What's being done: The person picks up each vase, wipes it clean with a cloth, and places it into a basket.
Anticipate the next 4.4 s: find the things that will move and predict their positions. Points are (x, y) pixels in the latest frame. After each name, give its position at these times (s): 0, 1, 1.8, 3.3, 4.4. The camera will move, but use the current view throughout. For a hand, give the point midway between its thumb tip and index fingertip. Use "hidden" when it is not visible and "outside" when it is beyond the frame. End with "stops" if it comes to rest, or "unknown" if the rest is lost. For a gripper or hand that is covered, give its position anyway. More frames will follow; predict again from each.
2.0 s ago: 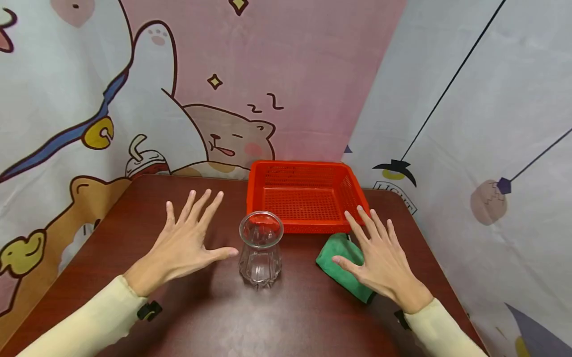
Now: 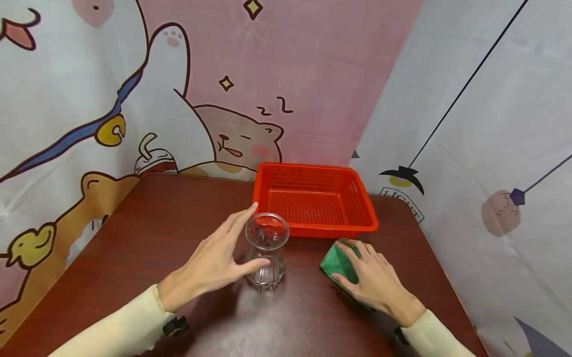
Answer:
green cloth: (345, 271) (345, 271) (342, 271) (323, 267) (305, 259)
right hand: (341, 260) (343, 261) (338, 268) (320, 258) (302, 241)

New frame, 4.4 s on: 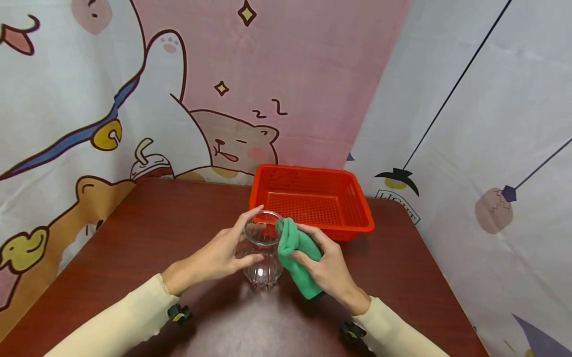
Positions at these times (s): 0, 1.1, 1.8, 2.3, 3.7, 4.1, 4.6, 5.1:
green cloth: (300, 258) (295, 266) (299, 279) stops
right hand: (298, 240) (290, 252) (292, 268) (295, 275) (294, 273) (293, 274) (293, 272) (291, 268)

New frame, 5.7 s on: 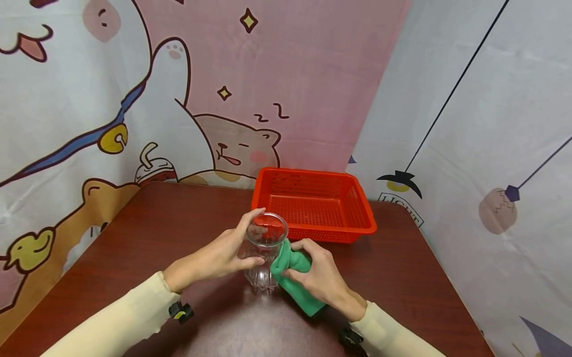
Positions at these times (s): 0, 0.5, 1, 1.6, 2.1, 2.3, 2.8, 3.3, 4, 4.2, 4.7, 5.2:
green cloth: (296, 277) (293, 272) (294, 265) (295, 261) (295, 262) (295, 262) (295, 263) (295, 265) (296, 272) (297, 273) (299, 278) (302, 285)
right hand: (291, 263) (290, 255) (290, 247) (293, 243) (291, 245) (290, 245) (290, 245) (289, 249) (287, 258) (289, 261) (292, 268) (295, 277)

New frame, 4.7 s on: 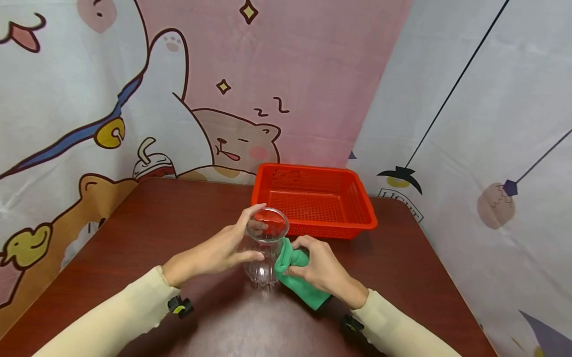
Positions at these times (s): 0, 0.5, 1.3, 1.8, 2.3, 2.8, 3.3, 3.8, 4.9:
green cloth: (299, 274) (302, 280) (302, 281) (302, 281) (301, 281) (300, 280) (299, 276) (296, 271) (298, 254)
right hand: (293, 264) (296, 273) (297, 272) (296, 271) (295, 270) (294, 268) (292, 263) (292, 256) (296, 236)

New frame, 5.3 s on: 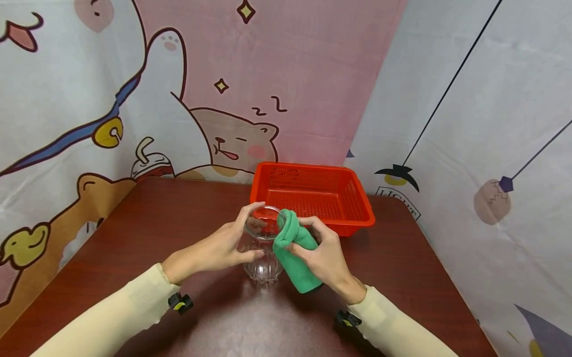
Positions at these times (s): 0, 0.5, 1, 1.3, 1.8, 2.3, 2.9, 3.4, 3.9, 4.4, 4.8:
green cloth: (297, 251) (295, 252) (293, 259) (295, 261) (297, 268) (299, 273) (301, 280) (301, 281) (301, 281) (299, 279) (297, 276)
right hand: (294, 234) (292, 237) (288, 243) (288, 246) (289, 253) (291, 259) (293, 268) (293, 267) (292, 267) (292, 263) (291, 258)

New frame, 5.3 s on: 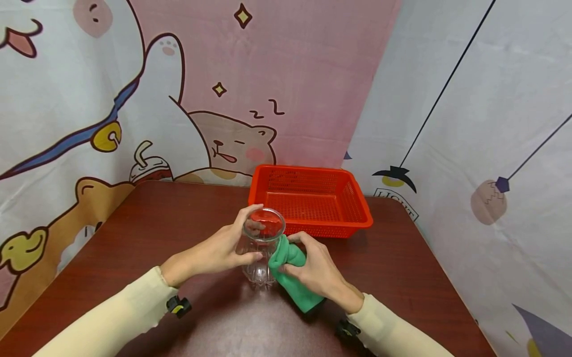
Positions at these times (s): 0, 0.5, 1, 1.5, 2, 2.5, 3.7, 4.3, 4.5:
green cloth: (294, 273) (293, 268) (292, 262) (293, 256) (295, 254) (295, 255) (296, 266) (298, 272) (299, 276)
right hand: (288, 255) (287, 249) (287, 242) (290, 236) (291, 235) (290, 235) (288, 251) (291, 263) (292, 268)

